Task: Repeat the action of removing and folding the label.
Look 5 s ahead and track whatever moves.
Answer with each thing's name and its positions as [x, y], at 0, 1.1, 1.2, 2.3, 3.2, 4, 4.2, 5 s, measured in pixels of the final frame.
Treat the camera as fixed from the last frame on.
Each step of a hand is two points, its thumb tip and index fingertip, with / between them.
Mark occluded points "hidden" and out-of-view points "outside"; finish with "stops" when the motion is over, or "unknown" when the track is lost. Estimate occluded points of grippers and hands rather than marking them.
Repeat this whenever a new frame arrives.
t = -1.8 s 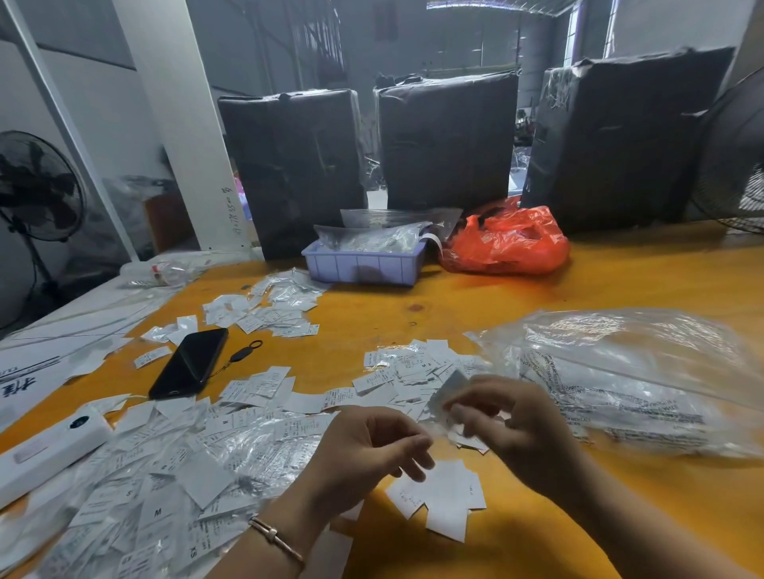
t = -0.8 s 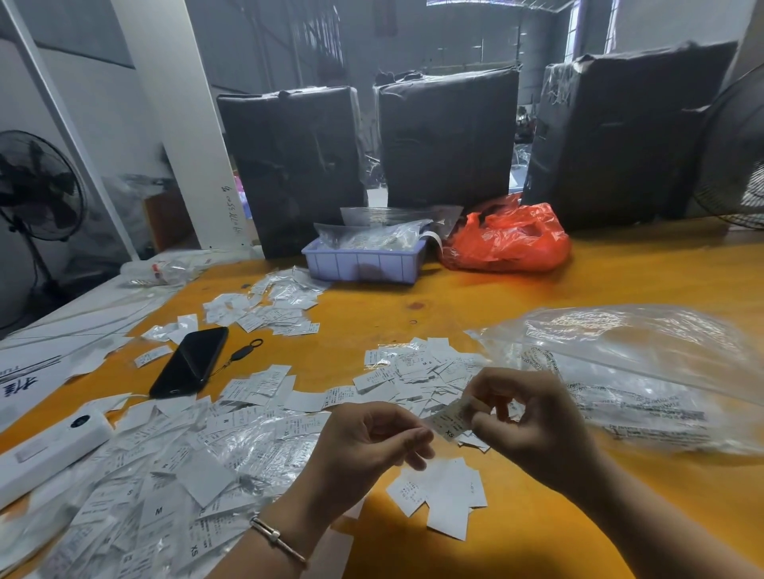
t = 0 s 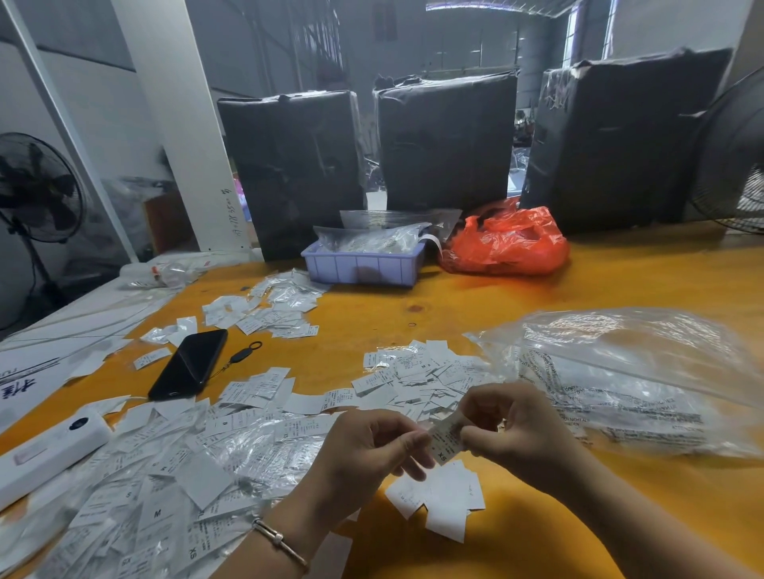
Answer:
white printed label: [446, 438] [409, 459] [398, 455] hidden hidden hidden hidden hidden
white printed label: hidden hidden hidden [459, 461] [438, 431] [416, 458] [404, 445] [409, 451]
small clear plastic sleeve: [427, 444] [409, 457] [398, 453] hidden hidden hidden hidden hidden
left hand: [428, 428]/[434, 443] [422, 428]/[417, 430] [410, 421]/[408, 422] [425, 471]/[437, 438] [434, 433]/[418, 438] [428, 446]/[425, 446] [416, 431]/[414, 436] [418, 438]/[417, 446]
right hand: [458, 431]/[465, 440] [437, 428]/[429, 429] [439, 439]/[440, 434] [444, 467]/[441, 450] [456, 418]/[432, 422] [432, 430]/[430, 405] [511, 385]/[504, 394] [582, 362]/[581, 371]

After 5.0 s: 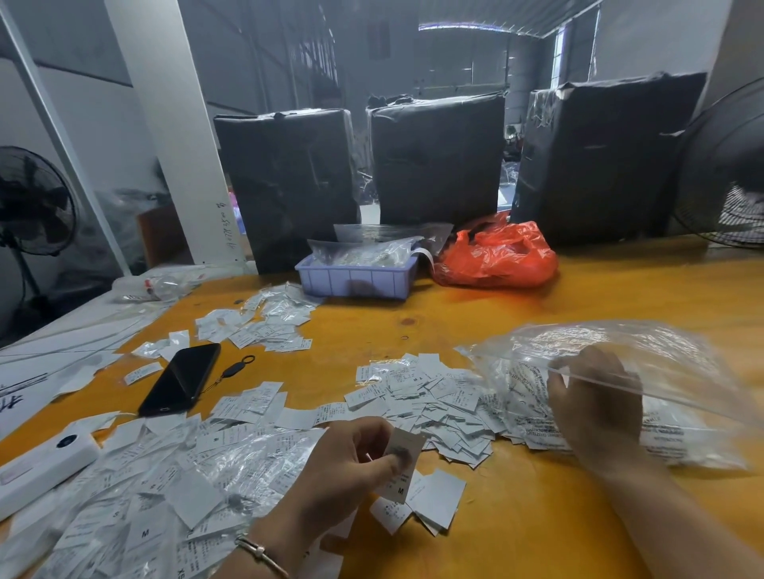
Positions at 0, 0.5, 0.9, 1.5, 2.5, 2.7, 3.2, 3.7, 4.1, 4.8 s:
white printed label: [400, 466] [404, 456] [406, 464] [391, 441] [459, 403] [461, 397] [454, 394] [435, 405] [436, 407] [427, 438]
small clear plastic sleeve: hidden [427, 435] [425, 452] [421, 442] [397, 430] [406, 431] [416, 435] [415, 438] [415, 439] [412, 455]
left hand: [409, 452]/[408, 460] [419, 448]/[416, 436] [422, 452]/[416, 452] [392, 437]/[401, 432] [396, 443]/[383, 386] [407, 450]/[403, 410] [407, 436]/[405, 436] [415, 445]/[408, 440] stops
right hand: [569, 375]/[568, 383] [434, 430]/[435, 433] [424, 445]/[420, 438] [434, 443]/[419, 415] [466, 402]/[475, 351] [466, 404]/[467, 349] [468, 398]/[456, 371] [444, 413]/[455, 344] [443, 413]/[447, 359] [444, 418]/[437, 406]

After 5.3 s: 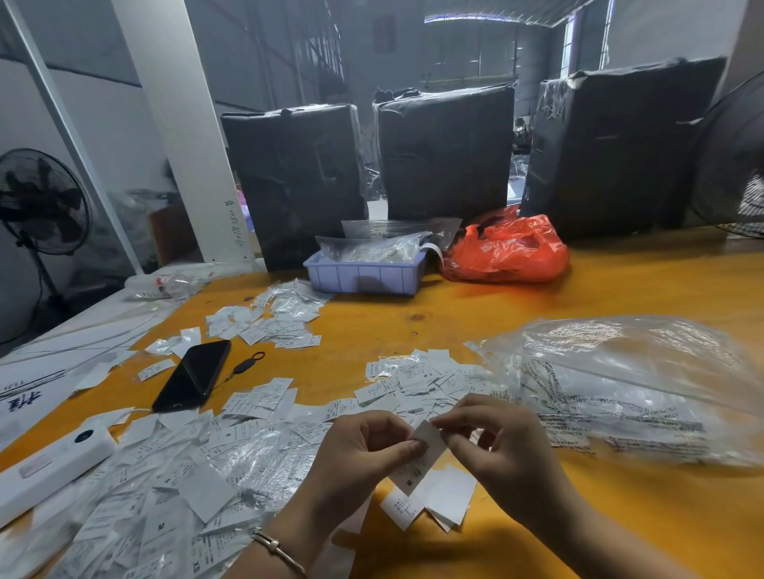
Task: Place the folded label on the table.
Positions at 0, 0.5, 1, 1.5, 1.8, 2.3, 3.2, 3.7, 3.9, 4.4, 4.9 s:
white printed label: [417, 458] [360, 428] hidden hidden hidden hidden hidden hidden hidden hidden hidden
white printed label: hidden hidden [452, 494] [452, 494] [452, 494] [452, 494] [469, 401] [461, 423] [456, 421] [470, 397] [453, 398]
small clear plastic sleeve: [417, 458] [360, 428] hidden hidden hidden hidden hidden hidden hidden hidden hidden
small clear plastic sleeve: hidden hidden hidden hidden [500, 405] [422, 432] [391, 420] [396, 425] [396, 437] [407, 430] [416, 434]
left hand: [421, 443]/[420, 442] [367, 414]/[372, 414] [319, 420]/[329, 414] [395, 454]/[406, 452] [410, 437]/[411, 411] [400, 444]/[404, 446] [399, 426]/[397, 425] [409, 426]/[408, 422] [400, 441]/[387, 439] [406, 437]/[408, 413] [414, 435]/[414, 437]
right hand: [445, 432]/[429, 426] [533, 386]/[523, 389] [589, 390]/[580, 397] [593, 382]/[586, 393] [497, 389]/[495, 393] [439, 448]/[448, 442] [476, 416]/[482, 411] [471, 421]/[444, 410] [462, 426]/[445, 382] [461, 418]/[465, 373] [460, 407]/[464, 410]

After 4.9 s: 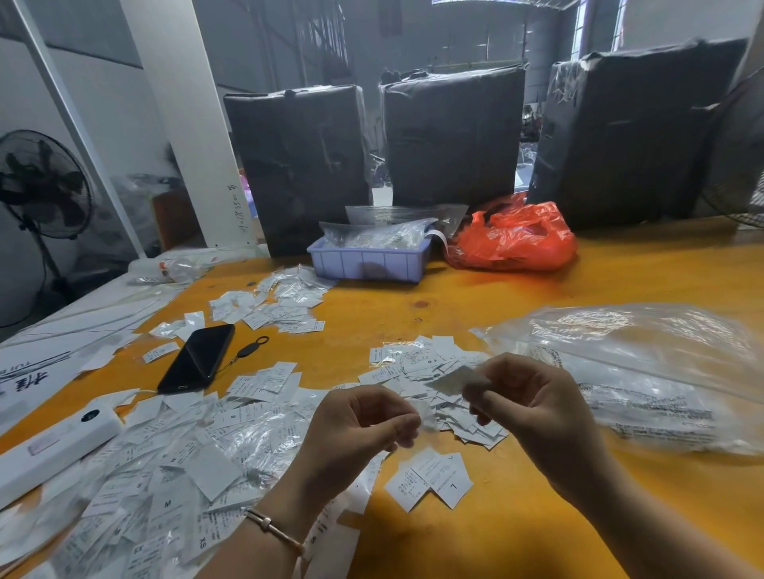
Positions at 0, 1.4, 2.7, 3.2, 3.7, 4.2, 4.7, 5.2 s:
white printed label: [460, 382] [444, 411] [433, 426] [416, 438] [385, 440] hidden hidden hidden
small clear plastic sleeve: [421, 418] [425, 437] [420, 442] [416, 438] [385, 441] hidden hidden hidden
left hand: [420, 419]/[420, 420] [434, 441]/[430, 444] [430, 431]/[431, 436] [429, 426]/[429, 429] [400, 412]/[404, 407] [334, 408]/[333, 420] [355, 410]/[366, 411] [376, 425]/[391, 428]
right hand: [466, 392]/[471, 395] [458, 412]/[456, 415] [440, 424]/[439, 417] [439, 421]/[430, 414] [452, 441]/[448, 438] [529, 388]/[532, 393] [601, 388]/[598, 398] [583, 372]/[587, 373]

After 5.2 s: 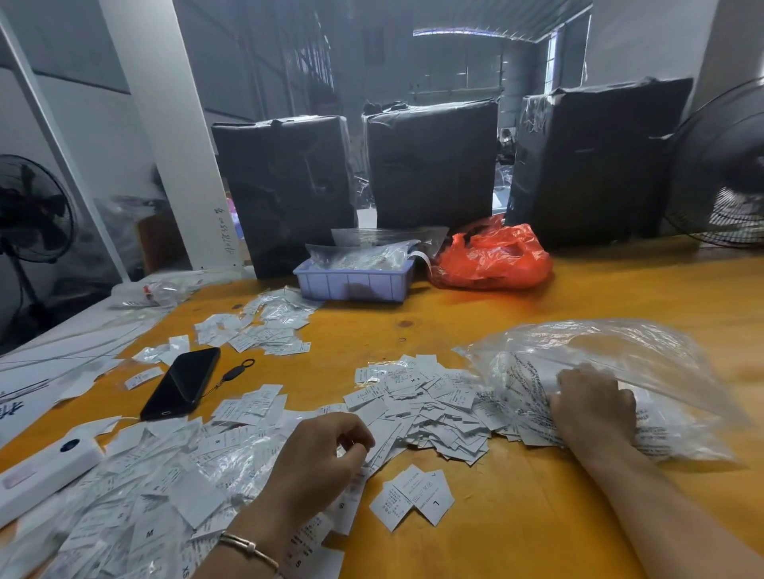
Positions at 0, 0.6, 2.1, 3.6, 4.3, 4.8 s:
white label marked L: [433, 498] [433, 498] [431, 498] [447, 399] [423, 449] [430, 451]
small clear plastic sleeve: hidden hidden [382, 438] [403, 436] [407, 442] [409, 444]
left hand: [360, 445]/[375, 447] [364, 451]/[378, 453] [375, 431]/[385, 427] [398, 444]/[391, 445] [407, 442]/[403, 445] [412, 447]/[413, 453]
right hand: [558, 386]/[562, 387] [551, 361]/[551, 362] [406, 512]/[422, 468] [446, 413]/[458, 366] [407, 444]/[414, 445] [426, 430]/[425, 442]

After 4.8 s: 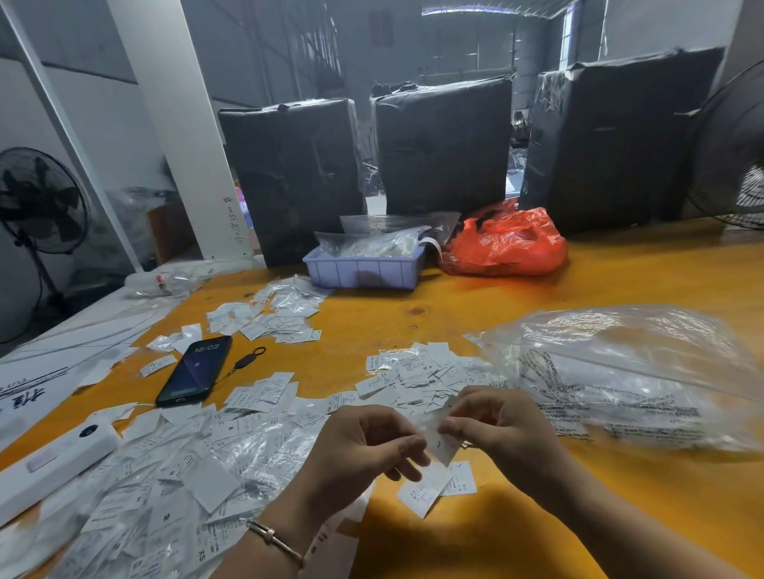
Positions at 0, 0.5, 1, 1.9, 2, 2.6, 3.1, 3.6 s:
white label marked L: [444, 439] [468, 370] [445, 409] [432, 443] [427, 450] [415, 468] [412, 461] [422, 457]
small clear plastic sleeve: [423, 432] [426, 428] [423, 437] [427, 455] [425, 457] [415, 466] [412, 458] [422, 453]
right hand: [440, 418]/[438, 430] [471, 383]/[478, 329] [454, 403]/[452, 396] [449, 423]/[439, 418] [446, 425]/[436, 421] [428, 439]/[420, 440] [432, 432]/[420, 407] [433, 425]/[428, 397]

